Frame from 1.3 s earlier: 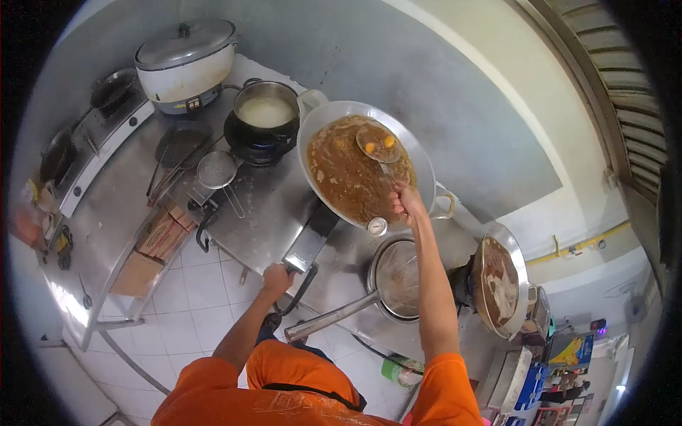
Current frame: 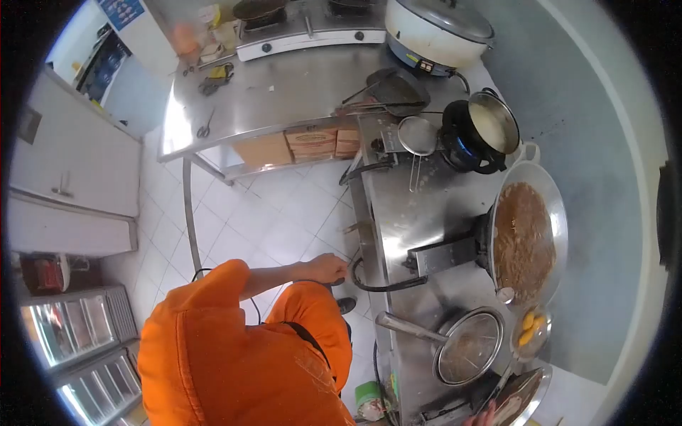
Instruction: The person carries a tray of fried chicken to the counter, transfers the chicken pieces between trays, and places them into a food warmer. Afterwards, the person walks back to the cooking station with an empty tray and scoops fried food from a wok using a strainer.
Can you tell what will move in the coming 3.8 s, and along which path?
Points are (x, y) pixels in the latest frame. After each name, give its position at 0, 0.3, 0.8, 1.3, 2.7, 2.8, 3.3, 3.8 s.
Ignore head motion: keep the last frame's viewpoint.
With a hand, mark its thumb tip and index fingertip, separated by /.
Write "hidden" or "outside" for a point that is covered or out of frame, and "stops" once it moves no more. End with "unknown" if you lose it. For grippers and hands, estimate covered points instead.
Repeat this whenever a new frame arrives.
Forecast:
small wire skimmer: (524, 343) (485, 366) (505, 385) (545, 289) (557, 356) (546, 373) (474, 387) (473, 373)
large mesh strainer with thick steel handle: (460, 344) (460, 344) (460, 344) (460, 344) (464, 347) (464, 347) (463, 356) (466, 359)
bunch of yellow fried nuggets: (530, 327) (486, 355) (468, 351) (468, 351) (470, 346) (471, 346) (471, 361) (471, 363)
left hand: (343, 275)/(345, 271) (313, 273)/(315, 270) (303, 275)/(300, 269) (306, 262)/(304, 256) (407, 366)/(401, 363) (406, 371)/(401, 369) (392, 404)/(388, 400) (397, 412)/(397, 406)
right hand: (488, 410)/(492, 398) (431, 409)/(446, 400) (457, 417)/(462, 408) (529, 330)/(532, 327) (503, 411)/(513, 404) (484, 422)/(495, 415) (435, 416)/(449, 410) (427, 402)/(438, 398)

